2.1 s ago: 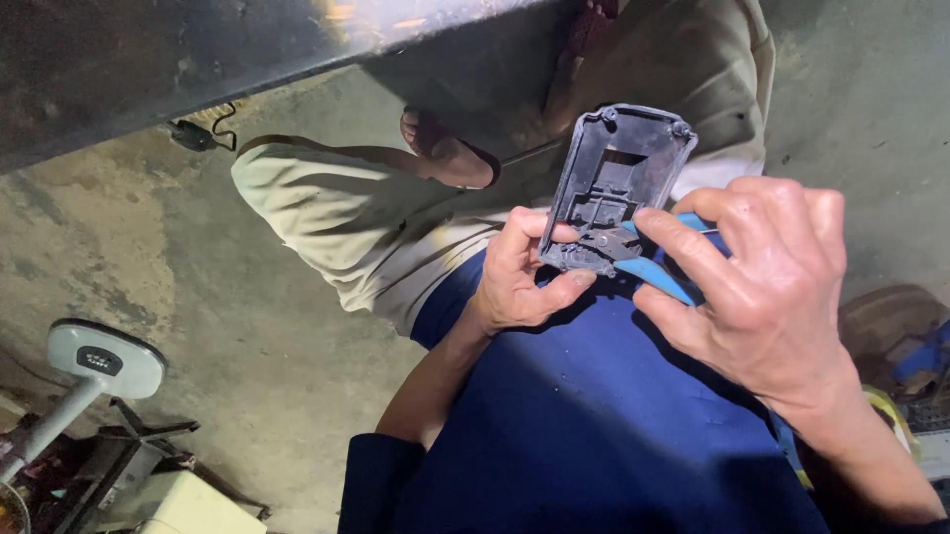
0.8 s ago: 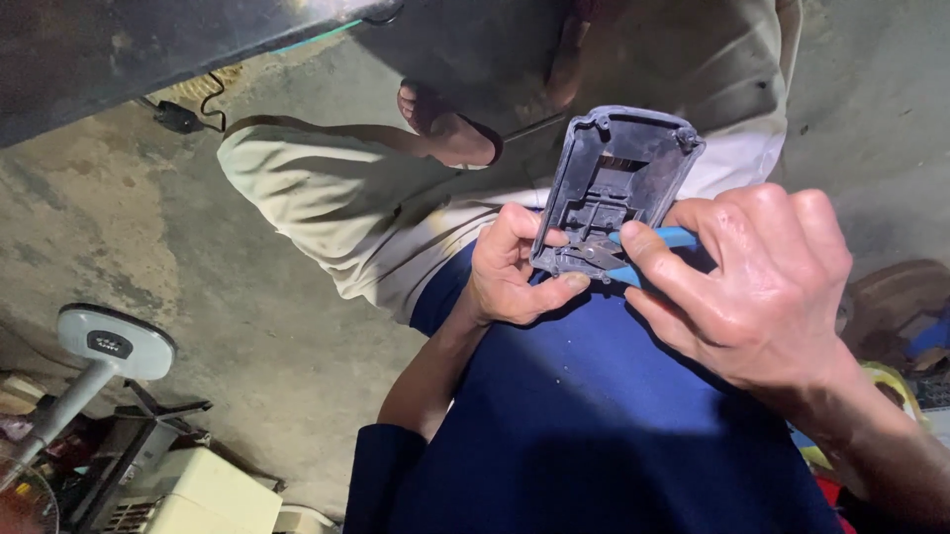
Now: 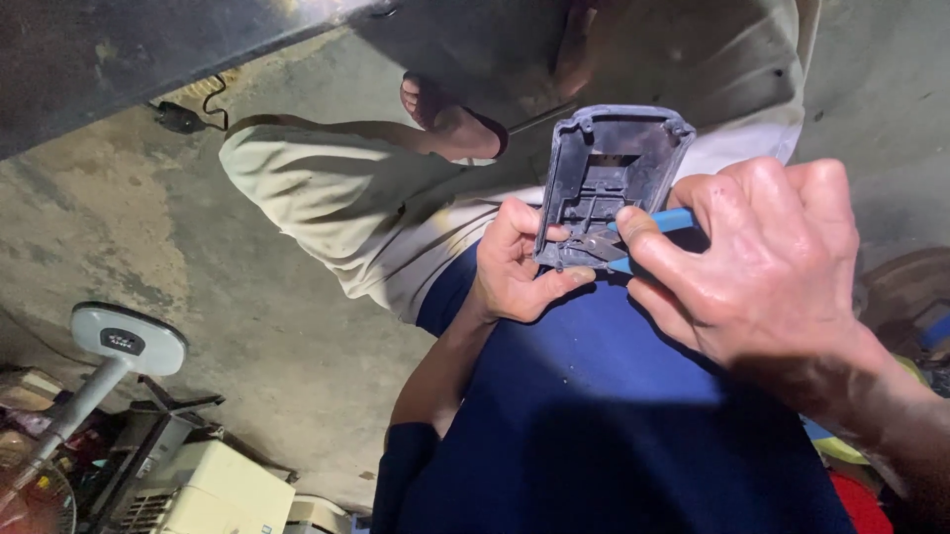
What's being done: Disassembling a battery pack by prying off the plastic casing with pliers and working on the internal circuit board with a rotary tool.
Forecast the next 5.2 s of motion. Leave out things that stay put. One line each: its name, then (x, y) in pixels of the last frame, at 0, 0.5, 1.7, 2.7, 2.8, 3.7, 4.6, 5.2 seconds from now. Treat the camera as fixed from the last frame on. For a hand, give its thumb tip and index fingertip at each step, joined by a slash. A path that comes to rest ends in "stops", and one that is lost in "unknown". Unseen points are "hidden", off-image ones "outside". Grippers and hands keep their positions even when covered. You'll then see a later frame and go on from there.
black plastic battery casing: (612, 185) (607, 184) (565, 152) (586, 152) (586, 155) (613, 182) stops
blue-handled cutting pliers: (623, 248) (616, 249) (621, 232) (614, 204) (612, 204) (619, 218) (620, 214) (625, 211)
left hand: (585, 278)/(552, 238) (581, 278)/(551, 236) (578, 246)/(557, 204) (557, 218)/(573, 200) (558, 220)/(573, 203) (555, 214)/(576, 214) (557, 215)/(573, 218) (557, 216)/(572, 220)
right hand: (629, 245)/(634, 214) (638, 231)/(642, 233) (623, 244)/(649, 191) (628, 198)/(620, 177) (622, 188)/(618, 178) (612, 197)/(615, 195) (617, 181)/(624, 213) (621, 181)/(628, 215)

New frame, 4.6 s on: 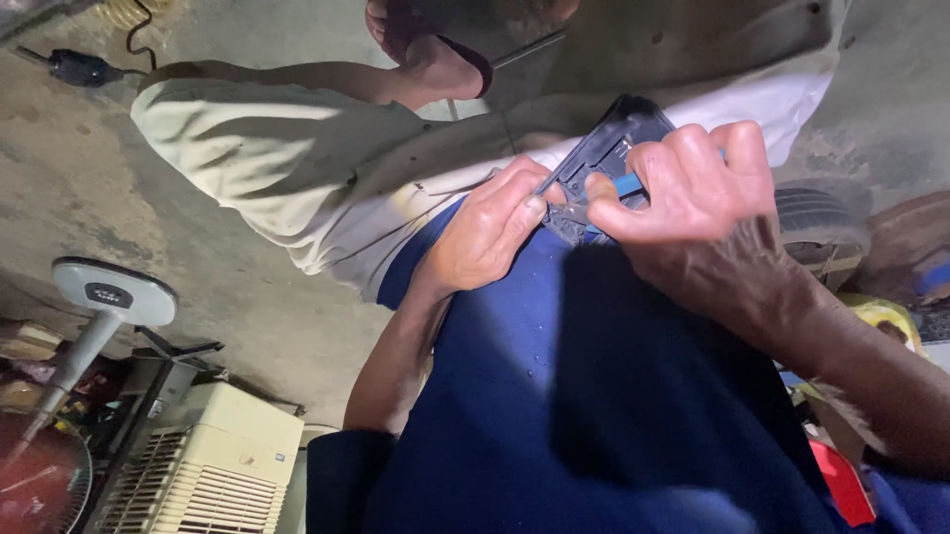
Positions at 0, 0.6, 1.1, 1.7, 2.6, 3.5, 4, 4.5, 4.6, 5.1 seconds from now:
black plastic battery casing: (606, 163) (606, 165) (605, 167) (609, 164) (612, 164) (607, 210) (648, 189) (752, 168) (773, 150) (730, 292)
blue-handled cutting pliers: (612, 203) (615, 199) (612, 199) (613, 206) (621, 206) (863, 220) hidden hidden hidden hidden
left hand: (538, 202)/(559, 201) (538, 203)/(557, 202) (539, 205)/(559, 200) (541, 205)/(560, 205) (543, 201)/(565, 201) (499, 162)/(528, 223) (430, 119)/(506, 225) (431, 209)/(560, 234) (446, 218)/(575, 226) (500, 142)/(601, 228)
right hand: (610, 162)/(616, 202) (615, 163)/(622, 204) (620, 167)/(617, 215) (621, 170)/(641, 235) (631, 159)/(633, 201) (763, 229)/(846, 188) unknown

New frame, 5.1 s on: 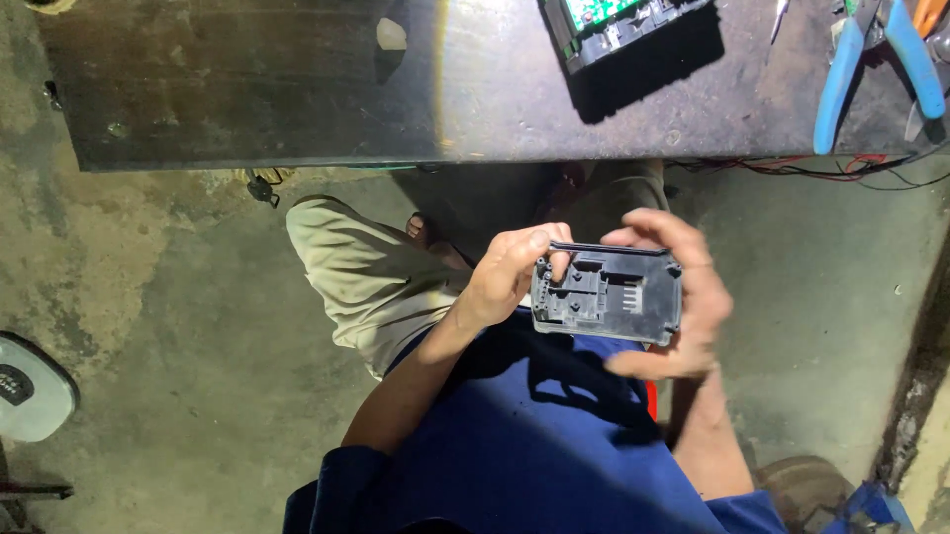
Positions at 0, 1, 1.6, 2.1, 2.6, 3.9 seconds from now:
black plastic battery casing: (606, 291) (596, 279) (530, 292) (528, 298) (530, 301) (463, 265)
left hand: (545, 229)/(566, 272) (619, 329)/(582, 255) (497, 259)/(554, 257) (514, 269)/(539, 251) (518, 273)/(536, 253) (414, 241)/(452, 182)
right hand: (604, 360)/(665, 216) (538, 306)/(581, 253) (530, 367)/(598, 246) (508, 363)/(564, 257) (517, 348)/(542, 264) (735, 145)/(765, 139)

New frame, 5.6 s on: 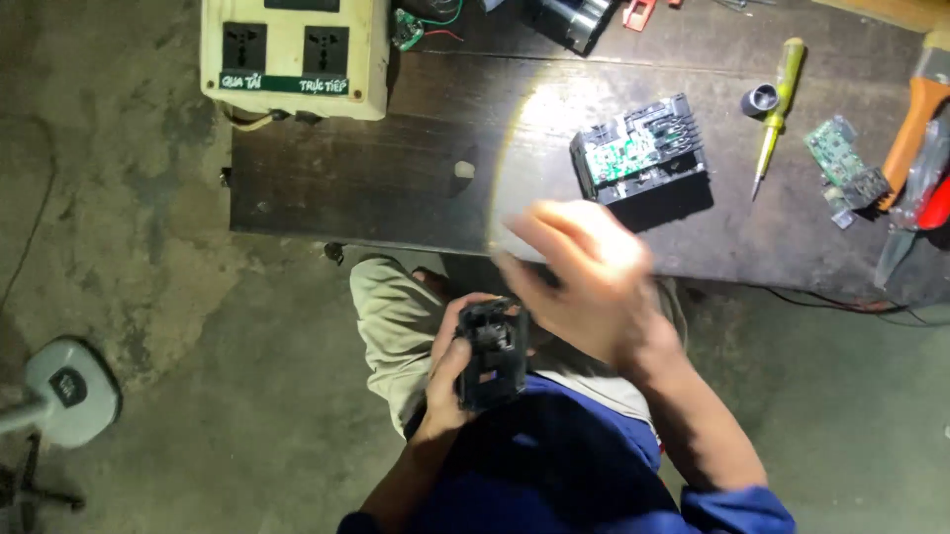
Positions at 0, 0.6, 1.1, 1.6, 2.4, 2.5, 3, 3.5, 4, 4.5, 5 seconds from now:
black plastic battery casing: (491, 353) (460, 366) (521, 347) (464, 235) (477, 235) (481, 233) (486, 234) (481, 266) (446, 279) (460, 199) (474, 165)
small loose green circuit board: (843, 163) (843, 163) (843, 163) (841, 165) (855, 97) stops
yellow tester screwdriver: (776, 114) (776, 114) (776, 114) (776, 114) (817, 121) (876, 142) (886, 166) stops
left hand: (466, 340)/(489, 300) (448, 356)/(476, 322) (529, 335)/(551, 298) (453, 216)/(481, 175) (467, 197)/(491, 165) (469, 193)/(495, 165) (472, 175)/(500, 164) (463, 178)/(509, 172) (422, 180)/(513, 197) (524, 178)/(480, 110) (537, 171)/(511, 84)
right hand: (506, 246)/(516, 217) (781, 252)/(774, 235) outside (859, 189)/(903, 156) (807, 168)/(825, 137) (850, 192)/(876, 159) (836, 208)/(827, 211) outside outside (631, 353)/(632, 355) (670, 282)/(673, 271)

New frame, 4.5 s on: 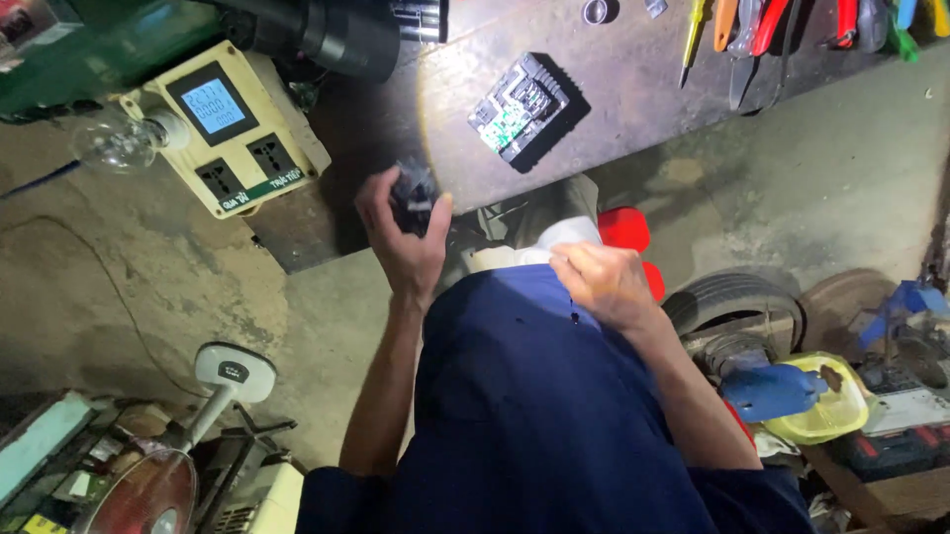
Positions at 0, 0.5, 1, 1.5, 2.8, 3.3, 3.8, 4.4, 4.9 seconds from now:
black plastic battery casing: (414, 197) (409, 158) (407, 180) stops
battery pack with green circuit board: (518, 108) (518, 108) (521, 108) (516, 121) (551, 117) (552, 139) stops
rotary tool with cutting disc: hidden hidden hidden hidden hidden hidden (859, 121) (784, 39) (710, 227)
left hand: (446, 198)/(397, 171) (452, 166)/(404, 129) (521, 153)/(463, 107) (520, 167)/(478, 137) (509, 111)/(542, 63) (632, 252)/(639, 244) (754, 160)/(753, 157) outside (696, 244)/(708, 228)
right hand: (553, 262)/(556, 259) (567, 198)/(567, 189) (591, 152)/(585, 138) (592, 118)/(580, 91) (631, 205)/(629, 206) (644, 215)/(642, 211) (688, 206)/(682, 200) (706, 198)/(695, 203) (756, 228)/(740, 208)

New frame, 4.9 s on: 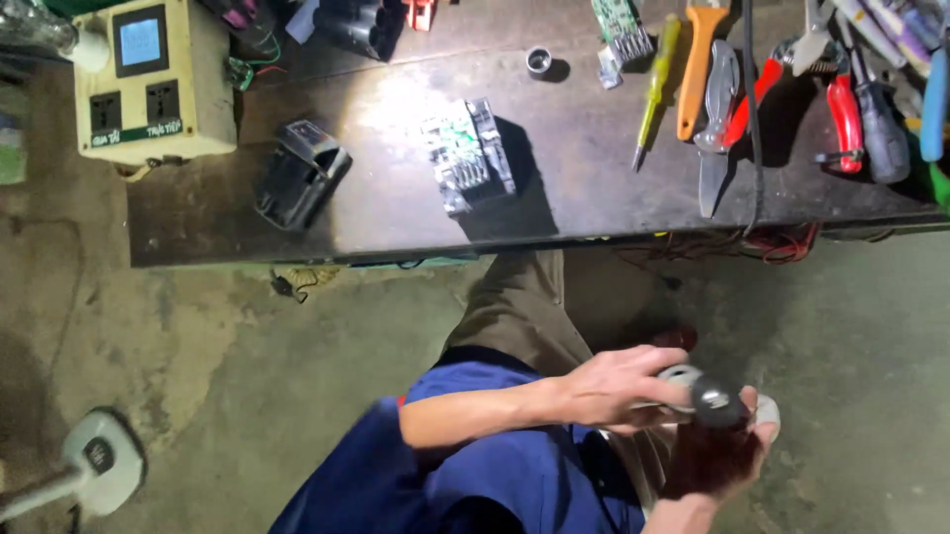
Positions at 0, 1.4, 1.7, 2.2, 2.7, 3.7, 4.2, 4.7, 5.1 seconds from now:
rotary tool with cutting disc: (695, 395) (375, 254) (377, 246) (391, 217) (380, 221) (403, 203) (409, 191) (411, 184) (416, 184)
left hand: (672, 417)/(690, 393) (431, 267)/(429, 252) (440, 249)/(436, 231) (446, 234)/(442, 226) (429, 227)/(433, 217) (439, 209)/(441, 221) stops
right hand: (771, 425)/(746, 391) (489, 252)/(482, 270) (474, 250)/(465, 269) (462, 243)/(457, 266) (462, 237)/(453, 264) (511, 224)/(520, 187) (512, 205)/(513, 201) (509, 202)/(508, 197) (507, 204)/(512, 205)

